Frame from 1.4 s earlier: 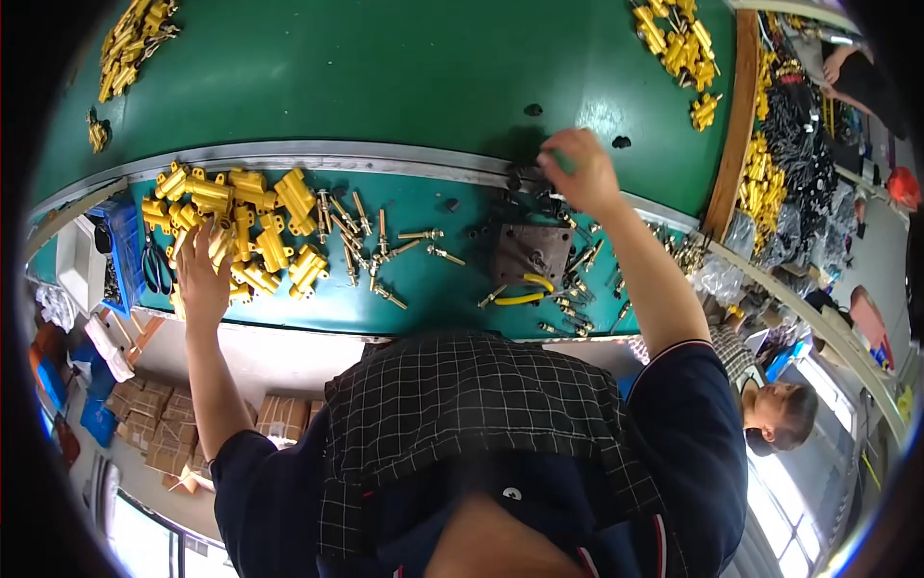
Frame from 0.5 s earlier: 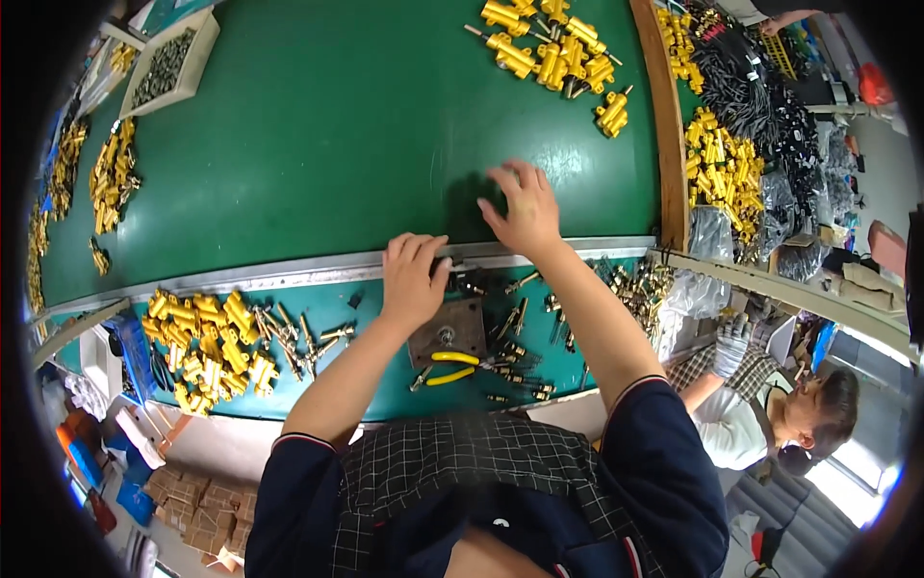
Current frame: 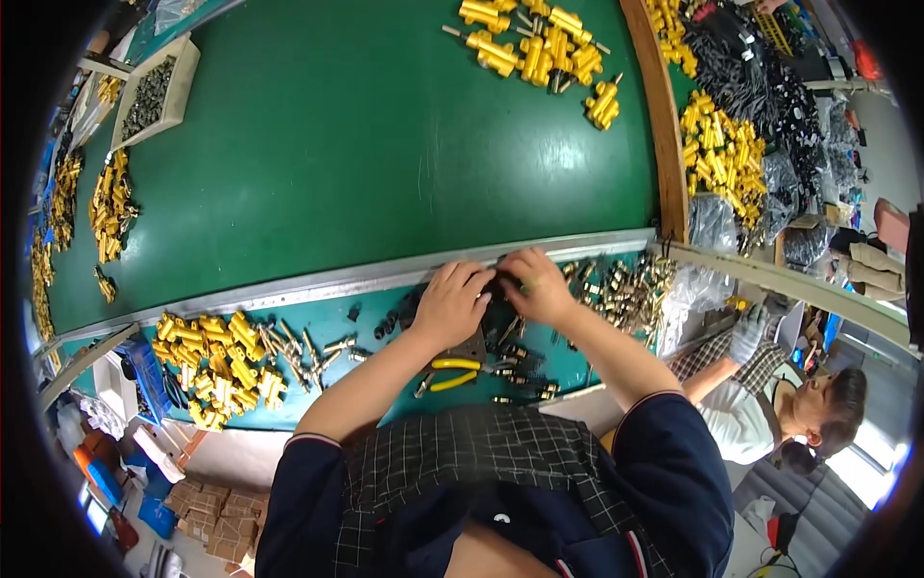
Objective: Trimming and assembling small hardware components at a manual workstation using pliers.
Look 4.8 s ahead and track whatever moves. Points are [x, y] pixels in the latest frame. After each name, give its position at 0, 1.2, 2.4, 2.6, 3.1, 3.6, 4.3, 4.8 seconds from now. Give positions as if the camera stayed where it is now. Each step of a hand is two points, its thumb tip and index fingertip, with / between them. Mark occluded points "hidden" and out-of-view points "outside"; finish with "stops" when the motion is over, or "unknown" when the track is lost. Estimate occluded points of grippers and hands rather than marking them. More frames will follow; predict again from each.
yellow-handled pliers: [458, 373] [458, 373] [507, 389] [539, 362] [521, 414] [450, 422] [388, 224] [358, 299]
left hand: [486, 295]/[490, 272] [422, 384]/[418, 375] [339, 346]/[322, 338] [330, 328]/[317, 315] [373, 426]/[373, 423] [392, 420]/[388, 406] [489, 309]/[499, 297] [438, 308]/[445, 295]
right hand: [506, 279]/[503, 266] [500, 305]/[495, 294] [506, 369]/[491, 361] [542, 337]/[529, 330] [508, 391]/[492, 380] [456, 457]/[427, 395] [383, 183]/[365, 166] [352, 303]/[347, 244]

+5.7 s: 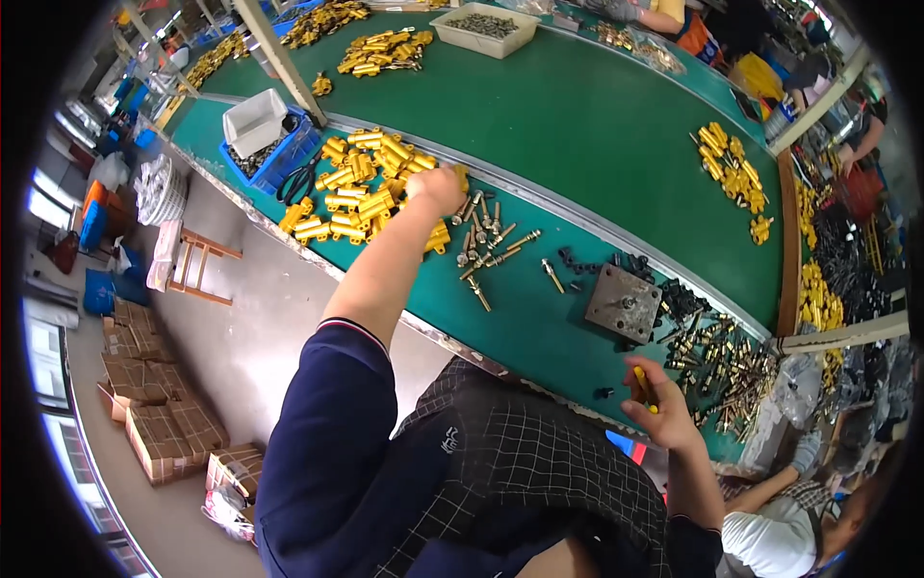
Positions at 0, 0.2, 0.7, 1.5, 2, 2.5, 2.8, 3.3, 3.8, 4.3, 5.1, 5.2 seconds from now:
yellow-handled pliers: [644, 390] [615, 373] [639, 362] [639, 361] [639, 360] [638, 357] [679, 338] [692, 334] [669, 341] [680, 304] [684, 290] [672, 284]
yellow cylinder housing: [458, 178] [450, 175] [631, 264] [655, 236] [637, 278] [627, 283] [633, 294] stops
brass piston with spring: hidden hidden hidden hidden hidden hidden hidden hidden [658, 348] [669, 301] [648, 292] [645, 286]
left hand: [464, 199]/[446, 181] [448, 211]/[437, 192] [637, 285]/[630, 255] [649, 258]/[641, 238] [634, 285]/[629, 267] [629, 304]/[648, 262] [492, 306]/[500, 284] [495, 289]/[502, 277] [542, 267]/[553, 259] [543, 264]/[551, 257] [547, 276]/[549, 262] [556, 281]/[557, 269]
right hand: [621, 408]/[625, 364] [592, 393]/[599, 367] [630, 360]/[640, 354] [633, 357]/[644, 350] [630, 359]/[643, 352] [634, 357]/[642, 350] [678, 349]/[679, 333] [681, 339]/[689, 326] [663, 347]/[669, 334] [674, 313]/[677, 302] [653, 291]/[653, 280] [647, 279]/[645, 271]

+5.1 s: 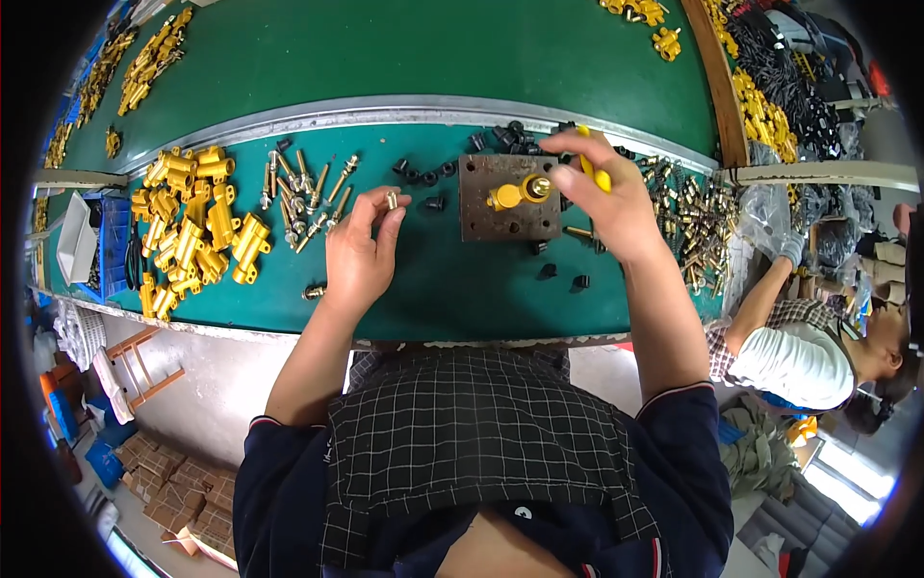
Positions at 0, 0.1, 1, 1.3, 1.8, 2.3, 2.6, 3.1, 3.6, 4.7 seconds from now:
yellow-handled pliers: [593, 168] [572, 162] [662, 206] [681, 177] [663, 153] [647, 143] [659, 125] [636, 137] [632, 128] [600, 119]
metal push rod with washer: [391, 201] [404, 204] [526, 162] [531, 173] [530, 176] [530, 176] [537, 170] [557, 168] [545, 172] [539, 163]
left hand: [396, 213]/[391, 195] [410, 215]/[404, 199] [534, 176]/[531, 163] [531, 180]/[534, 165] [532, 185]/[532, 170] [533, 184]/[532, 172] [540, 180]/[537, 170] [564, 186]/[556, 148] [548, 177]/[541, 159] [538, 176]/[535, 150]
right hand: [546, 184]/[541, 164] [530, 170]/[526, 154] [700, 202]/[703, 135] [743, 190]/[741, 94] [715, 136]/[691, 65] [655, 100]/[671, 51] [611, 129]/[663, 64] [599, 108]/[631, 59] [595, 107]/[614, 36] [557, 122]/[565, 54]

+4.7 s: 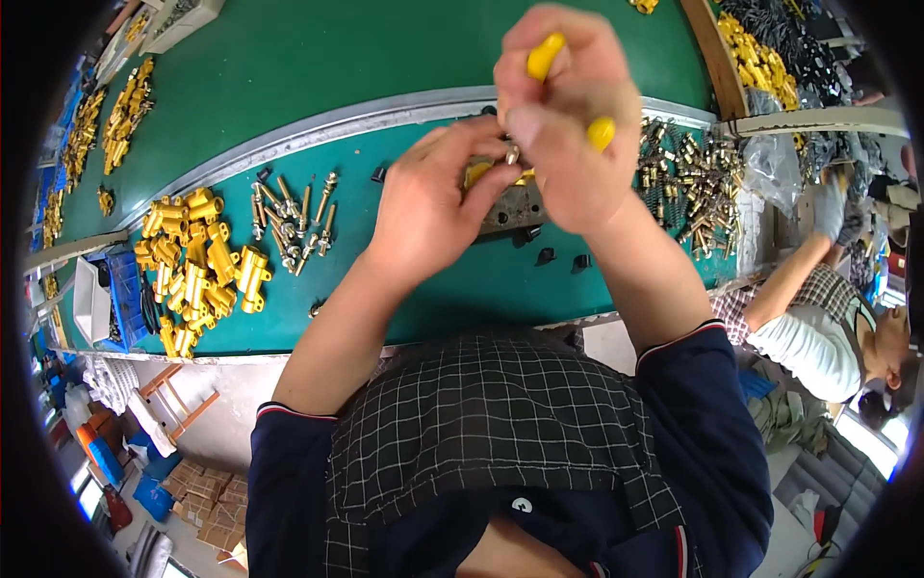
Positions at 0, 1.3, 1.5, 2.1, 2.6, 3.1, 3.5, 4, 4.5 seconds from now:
yellow-handled pliers: [556, 108] [624, 166] [594, 156] [565, 151] [679, 191] [683, 223] [661, 173] [625, 146] [620, 144]
yellow cylinder housing: [488, 173] [516, 188] [514, 187] [510, 174] [509, 178] [509, 178] [513, 165] stops
metal push rod with washer: [511, 155] [532, 186] [532, 186] [522, 169] [524, 173] [524, 173] [508, 171] [528, 176] [531, 180]
black rubber boot: hidden hidden hidden hidden hidden [476, 151] [496, 173] [511, 179] [515, 184]
left hand: [512, 169]/[504, 143] [534, 222]/[517, 185] [524, 205]/[503, 180] [519, 195]/[486, 187] [373, 181]/[371, 169] [489, 166]/[480, 139] [507, 192]/[508, 163] [516, 200]/[515, 161] [513, 203]/[519, 165]
right hand: [509, 120]/[499, 43] [656, 173]/[689, 102] [609, 141]/[630, 62] [639, 139]/[653, 68] [779, 212]/[799, 109] [723, 226]/[734, 127] [732, 223]/[727, 58] [710, 178]/[675, 25] [688, 185]/[652, 25]

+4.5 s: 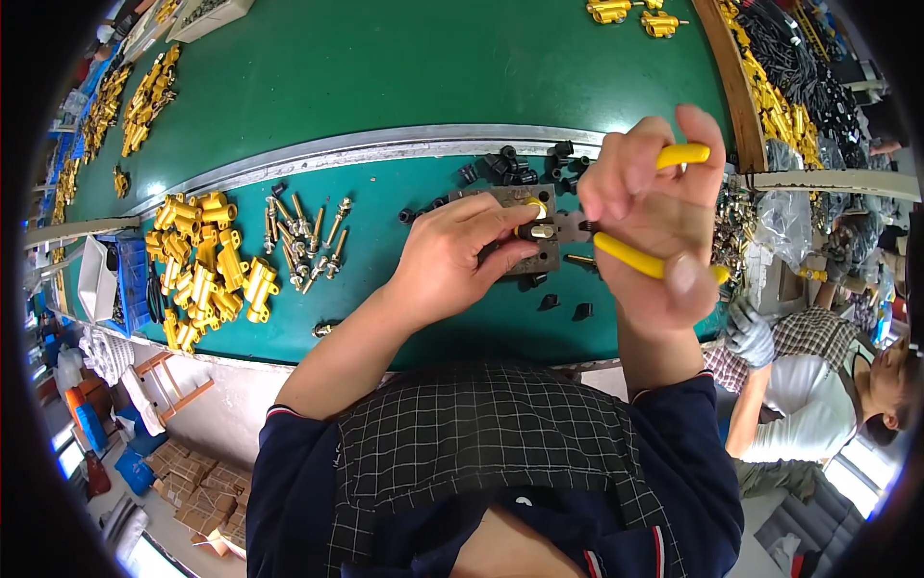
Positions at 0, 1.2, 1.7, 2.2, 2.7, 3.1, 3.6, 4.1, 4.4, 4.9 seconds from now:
yellow-handled pliers: [628, 220] [594, 271] [644, 223] [733, 269] [682, 273] [635, 257] [619, 278] [665, 300] [690, 298] [586, 253]
yellow cylinder housing: [530, 215] [512, 242] [528, 215] [519, 227] [483, 136] [408, 73] hidden hidden hidden hidden
yellow cylinder housing: [260, 289] [260, 289] [260, 289] [260, 289] [260, 289] [259, 288] [259, 286] [365, 254] [501, 227] hidden
metal push rod with washer: [540, 230] [527, 239] [533, 218] [539, 221] [423, 48] [361, 50] hidden hidden hidden hidden
black rubber boot: [524, 231] [517, 238] [522, 230] [526, 222] [445, 76] hidden hidden hidden hidden hidden
left hand: [520, 249]/[530, 213] [527, 251]/[535, 212] [526, 236]/[538, 201] [528, 245]/[532, 206] [496, 133]/[498, 112] [387, 61]/[415, 71] [270, 279]/[258, 263] [385, 262]/[372, 229] [484, 228]/[490, 204] [520, 245]/[539, 218]
right hand: [688, 269]/[677, 92] [561, 322]/[601, 151] [633, 258]/[671, 126] [767, 300]/[793, 166] [705, 285]/[733, 184] [651, 250]/[669, 159] [612, 276]/[645, 173] [648, 306]/[698, 216] [663, 306]/[706, 230] [582, 274]/[588, 257]

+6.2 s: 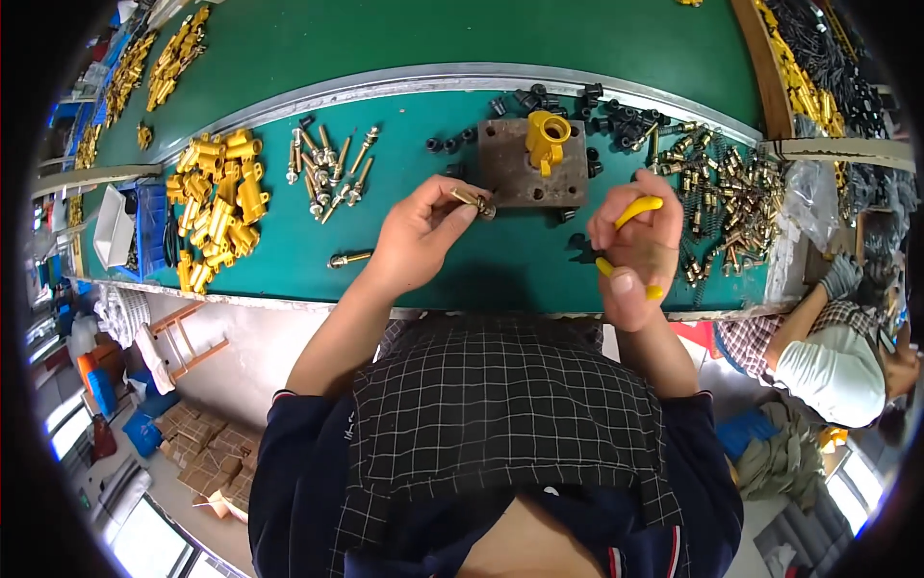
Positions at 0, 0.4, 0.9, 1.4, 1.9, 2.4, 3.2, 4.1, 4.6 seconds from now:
yellow-handled pliers: [616, 250] [636, 236] [628, 231] [627, 233] [645, 224] [689, 180] [709, 164] [582, 151] [695, 150]
yellow cylinder housing: [546, 140] [546, 140] [546, 140] [546, 140] [546, 140] [546, 140] [546, 140] [534, 153] [551, 159]
metal push rod with washer: [474, 202] [496, 164] [497, 187] [485, 170] [543, 125] [465, 220] [472, 240] [473, 210] [535, 138]
left hand: [468, 209]/[473, 198] [493, 173]/[495, 156] [490, 199]/[486, 184] [484, 181]/[484, 168] [544, 141]/[551, 118] [467, 230]/[471, 211] [475, 244]/[477, 228] [481, 221]/[480, 200] [542, 152]/[547, 128]
right hand: [618, 267]/[645, 156] [628, 266]/[663, 151] [607, 265]/[656, 149] [599, 260]/[652, 145] [616, 251]/[659, 136] [672, 189]/[674, 166] [668, 175]/[674, 146] [534, 157]/[525, 126] [748, 145]/[748, 67]

